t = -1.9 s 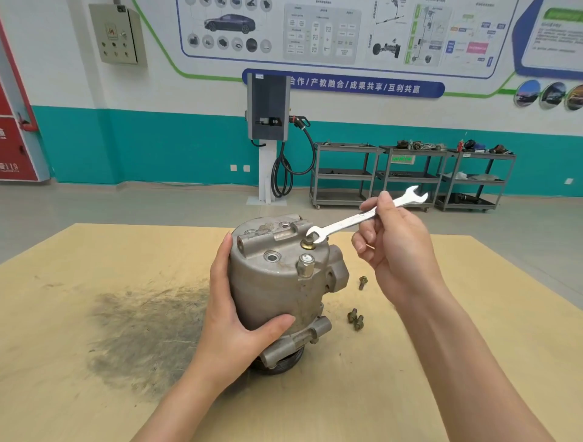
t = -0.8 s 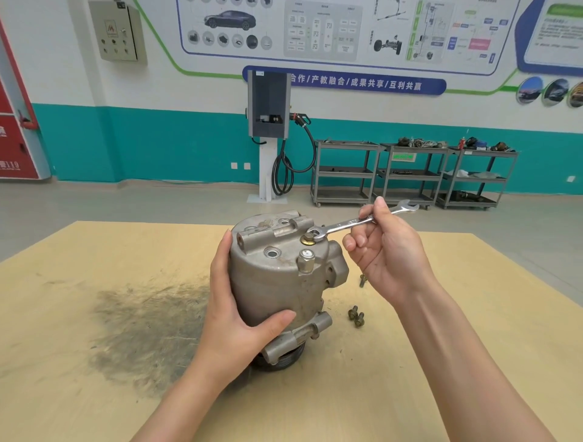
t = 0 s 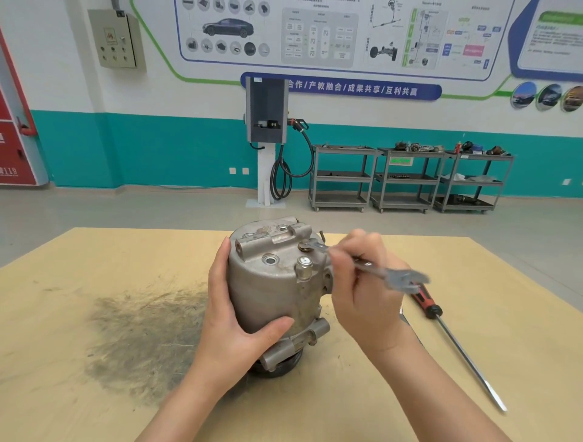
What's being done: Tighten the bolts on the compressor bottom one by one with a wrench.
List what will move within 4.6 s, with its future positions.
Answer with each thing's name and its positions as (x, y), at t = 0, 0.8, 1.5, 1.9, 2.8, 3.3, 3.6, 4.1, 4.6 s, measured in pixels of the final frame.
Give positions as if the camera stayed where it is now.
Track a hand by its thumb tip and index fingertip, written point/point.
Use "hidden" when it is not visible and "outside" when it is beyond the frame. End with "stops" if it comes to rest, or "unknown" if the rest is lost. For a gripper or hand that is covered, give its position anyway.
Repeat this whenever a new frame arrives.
silver open-end wrench: (364, 264) (401, 195) (366, 225) (369, 241) (372, 224) (343, 257) (402, 211) (360, 229) (372, 232)
right hand: (343, 232)/(337, 249) (398, 171)/(363, 202) (376, 201)/(351, 223) (352, 218)/(333, 228) (388, 202)/(356, 224) (319, 226)/(319, 242) (396, 192)/(363, 219) (371, 206)/(352, 224) (382, 210)/(356, 230)

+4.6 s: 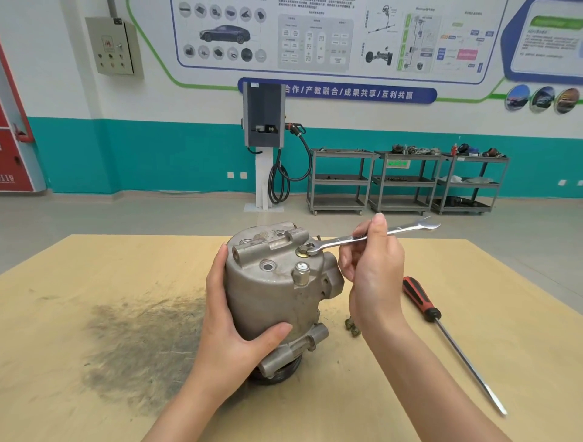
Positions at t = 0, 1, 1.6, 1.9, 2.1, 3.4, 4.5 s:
silver open-end wrench: (369, 236) (357, 252) (379, 223) (357, 233) (372, 232) (360, 231) (372, 226)
right hand: (379, 214)/(353, 235) (337, 229)/(322, 240) (386, 202)/(354, 224) (366, 213)/(344, 229) (379, 212)/(349, 232) (365, 208)/(343, 228) (368, 209)/(340, 228)

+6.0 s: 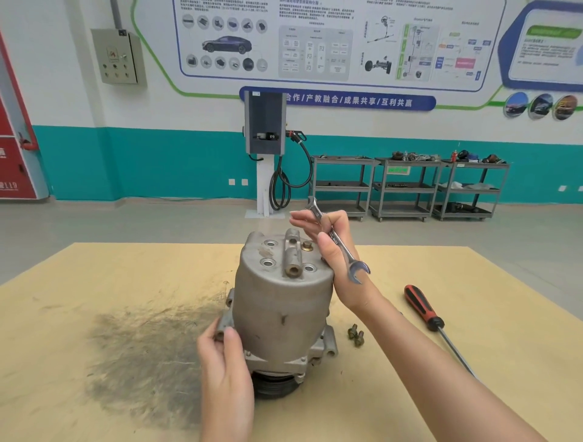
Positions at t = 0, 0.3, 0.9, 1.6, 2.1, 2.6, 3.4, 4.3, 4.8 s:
silver open-end wrench: (338, 240) (356, 246) (380, 338) (391, 360) (391, 359) (386, 367) stops
brass-colored flange bolt: (359, 339) (359, 339) (359, 339) (359, 339) (359, 339) (359, 339) (356, 268) (311, 258) (312, 257)
left hand: (223, 326)/(221, 312) (217, 320)/(213, 300) (225, 316)/(226, 283) (229, 311)/(230, 284) (227, 317)/(232, 286) stops
right hand: (315, 230)/(316, 231) (361, 221)/(334, 235) (373, 349)/(373, 338) (401, 342)/(367, 313) (405, 348)/(369, 311) (372, 330)/(364, 312) (368, 261)/(354, 267) (311, 240)/(306, 251) (310, 252)/(307, 257)

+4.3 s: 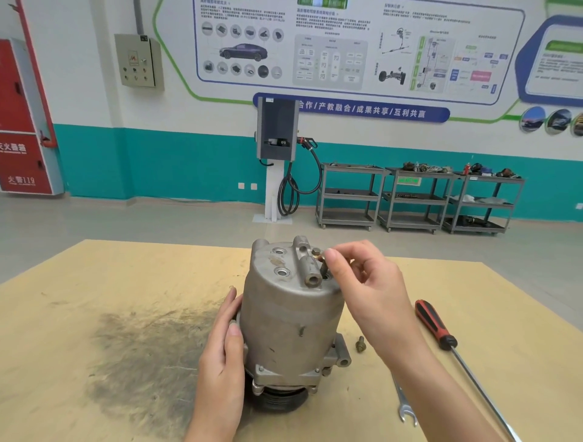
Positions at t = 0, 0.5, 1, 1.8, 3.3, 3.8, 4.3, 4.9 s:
right hand: (325, 250)/(319, 261) (322, 262)/(319, 266) (316, 262)/(318, 270) (322, 266)/(321, 265) (320, 263)/(309, 260) (319, 264)/(309, 259) (321, 262)/(320, 270) (319, 268)/(327, 273)

